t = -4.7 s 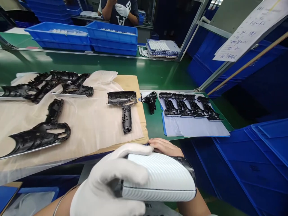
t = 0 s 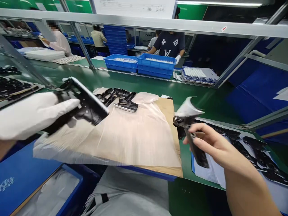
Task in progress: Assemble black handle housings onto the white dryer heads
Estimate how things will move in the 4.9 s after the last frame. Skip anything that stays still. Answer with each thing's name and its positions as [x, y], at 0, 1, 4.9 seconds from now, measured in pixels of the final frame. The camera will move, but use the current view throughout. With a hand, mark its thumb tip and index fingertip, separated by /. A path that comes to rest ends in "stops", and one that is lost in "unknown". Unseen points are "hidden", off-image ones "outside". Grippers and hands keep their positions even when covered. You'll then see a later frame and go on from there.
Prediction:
black and white dryer half-shell with rear loop: [81, 105] [186, 209] [174, 209]
black and white dryer half-shell: [188, 123] outside [183, 198]
left hand: [76, 108]/[79, 119] [191, 213]/[192, 209] outside/[179, 176]
right hand: [193, 136]/[189, 133] [194, 212]/[185, 196] unknown

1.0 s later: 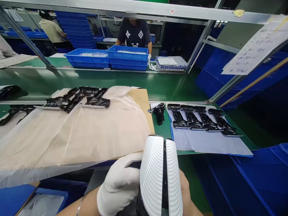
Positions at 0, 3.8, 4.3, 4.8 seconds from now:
black and white dryer half-shell with rear loop: [152, 177] [139, 181] [153, 156] [155, 160]
black and white dryer half-shell: [173, 177] [146, 169] [152, 139] [154, 142]
left hand: [153, 178]/[155, 175] [149, 192]/[143, 152] [142, 190]/[134, 144] [144, 197]/[137, 144]

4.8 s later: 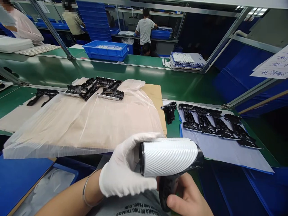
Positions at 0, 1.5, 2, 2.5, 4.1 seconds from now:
black and white dryer half-shell with rear loop: [170, 160] [191, 196] [189, 201] [194, 209] [182, 214]
black and white dryer half-shell: [170, 141] [189, 175] [189, 179] [195, 187] [189, 193]
left hand: [162, 195]/[157, 140] [167, 215]/[175, 160] outside/[176, 162] outside/[182, 165] outside/[174, 155]

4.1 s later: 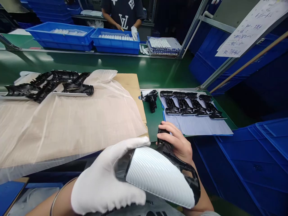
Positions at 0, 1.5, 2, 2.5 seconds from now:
black and white dryer half-shell with rear loop: [158, 193] [167, 139] [152, 74] [143, 75]
black and white dryer half-shell: [164, 173] [170, 125] [152, 71] [143, 72]
left hand: [147, 200]/[148, 142] [118, 133]/[136, 128] unknown
right hand: [161, 140]/[157, 136] [169, 115]/[168, 107] [150, 77]/[152, 78] [142, 79]/[144, 79]

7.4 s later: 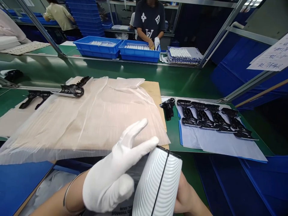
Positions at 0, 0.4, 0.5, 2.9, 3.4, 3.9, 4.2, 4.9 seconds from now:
black and white dryer half-shell with rear loop: [148, 183] [145, 182] [145, 181] [152, 146] [160, 156] [171, 165] [174, 172] [179, 184]
black and white dryer half-shell: [168, 186] [166, 185] [165, 184] [150, 127] [160, 138] [171, 146] [173, 151] [179, 162]
left hand: [134, 196]/[151, 141] outside/[153, 179] outside/[158, 162] [145, 181]/[134, 136] [156, 186]/[149, 145] [164, 193]/[159, 142] [164, 190]/[159, 143] [171, 204]/[169, 150]
right hand: [155, 189]/[152, 180] [153, 190]/[151, 183] [155, 184]/[151, 179] [175, 204]/[151, 167] unknown

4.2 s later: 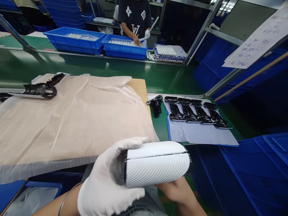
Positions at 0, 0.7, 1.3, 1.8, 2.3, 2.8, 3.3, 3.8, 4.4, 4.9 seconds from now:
black and white dryer half-shell with rear loop: [158, 170] [163, 181] [171, 192] [170, 202] [174, 204] [168, 200] [169, 199] [167, 207] [156, 204] [146, 190]
black and white dryer half-shell: [158, 149] [163, 159] [171, 169] [171, 179] [174, 181] [170, 178] [171, 177] [172, 183] [167, 186] [159, 176]
left hand: [147, 191]/[140, 143] [154, 204]/[149, 149] [154, 204]/[154, 156] [153, 210]/[154, 160] outside/[156, 160] outside/[155, 157] [157, 215]/[157, 178] outside/[156, 155] outside/[155, 153] outside/[155, 150]
right hand: [151, 178]/[148, 161] [155, 176]/[151, 152] unknown

